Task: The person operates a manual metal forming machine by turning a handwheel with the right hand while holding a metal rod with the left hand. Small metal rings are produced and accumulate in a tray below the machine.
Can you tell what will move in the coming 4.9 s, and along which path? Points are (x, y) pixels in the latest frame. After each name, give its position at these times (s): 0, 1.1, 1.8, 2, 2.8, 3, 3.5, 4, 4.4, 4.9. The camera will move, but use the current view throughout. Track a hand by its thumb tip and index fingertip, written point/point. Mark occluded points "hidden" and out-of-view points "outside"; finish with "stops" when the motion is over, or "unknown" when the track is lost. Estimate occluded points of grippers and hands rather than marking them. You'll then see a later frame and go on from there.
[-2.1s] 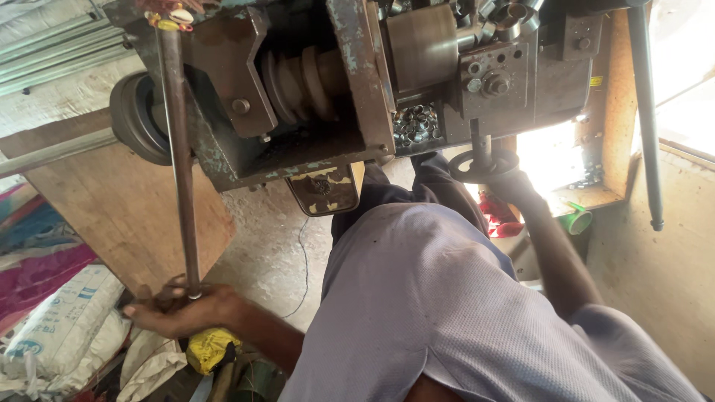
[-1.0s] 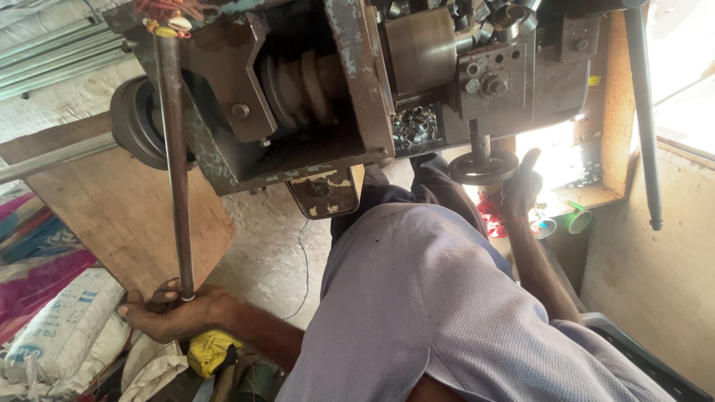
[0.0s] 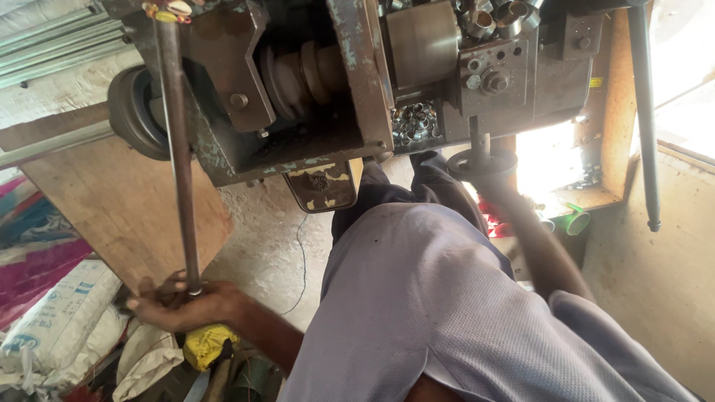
left hand: (134, 305)/(145, 284) (128, 302)/(150, 283) (123, 301)/(145, 285) (126, 303)/(150, 290) (127, 302)/(143, 282) (130, 302)/(140, 281) (126, 301)/(156, 293) (129, 302)/(154, 282) (128, 302)/(144, 279) (134, 295)/(141, 265)
right hand: (464, 167)/(463, 160) (544, 147)/(508, 176) (450, 168)/(452, 166) (496, 180)/(487, 180) (496, 179)/(489, 173) (453, 184)/(455, 176) (545, 148)/(513, 179) (522, 151)/(501, 159) (496, 161)/(486, 162) (483, 185)/(471, 182)

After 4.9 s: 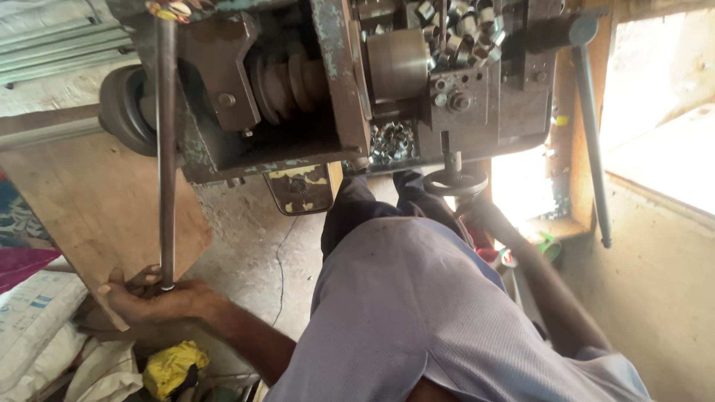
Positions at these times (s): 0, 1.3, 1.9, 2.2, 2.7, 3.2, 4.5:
long steel lever rod: (166, 151) (229, 157) (235, 157) (236, 160) stops
bunch of small metal rings: (465, 36) (448, 36) (466, 2) (465, 3) (475, 3) (479, 15) (477, 12)
left hand: (108, 289)/(119, 262) (264, 240)/(244, 227) (267, 237)/(249, 224) (269, 237)/(251, 225) (270, 238)/(252, 224) (271, 241)/(252, 226) (270, 244)/(250, 231)
right hand: (461, 205)/(450, 204) (473, 94)/outside (482, 41)/outside (488, 39)/outside (481, 16)/outside (490, 20)/outside outside

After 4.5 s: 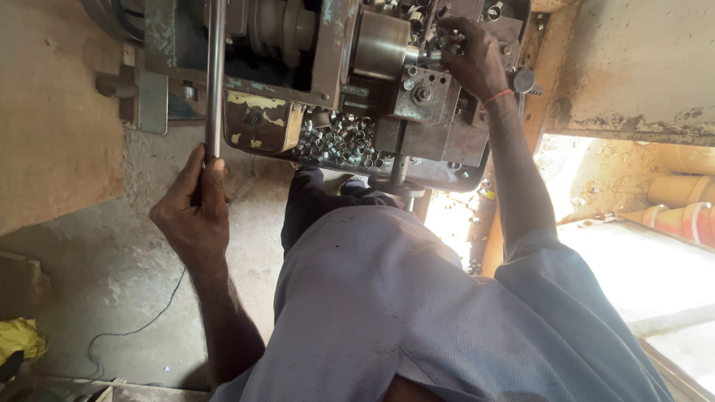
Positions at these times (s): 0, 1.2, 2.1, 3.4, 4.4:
long steel lever rod: (216, 70) (213, 58) (213, 55) (203, 37) (217, 57)
right hand: (442, 49)/(444, 24) (451, 34)/(446, 37) (429, 46)/(423, 37) outside/(451, 3) unknown

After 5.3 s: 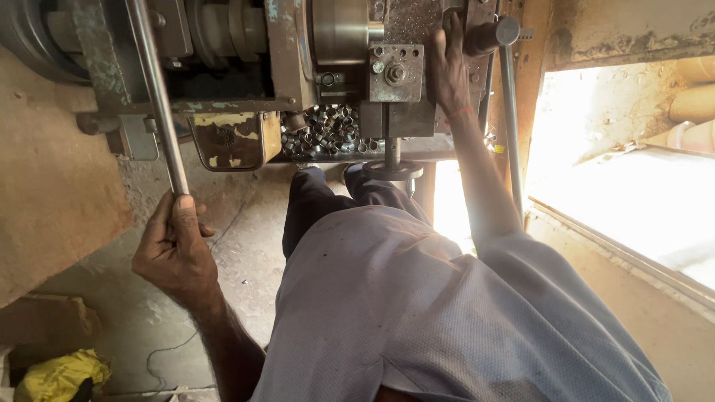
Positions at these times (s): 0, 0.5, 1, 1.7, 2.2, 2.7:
long steel lever rod: (158, 89) (158, 96) (174, 92) (189, 77) (191, 75) (185, 87)
left hand: (184, 197)/(174, 187) (197, 204)/(178, 184) (213, 199)/(186, 159) (223, 198)/(188, 152) (223, 199)/(197, 152) (221, 194)/(191, 148)
right hand: (445, 34)/(458, 6) (435, 131)/(433, 131) (337, 113)/(329, 94) (340, 68)/(336, 43) (339, 59)/(338, 37) (341, 145)/(340, 134)

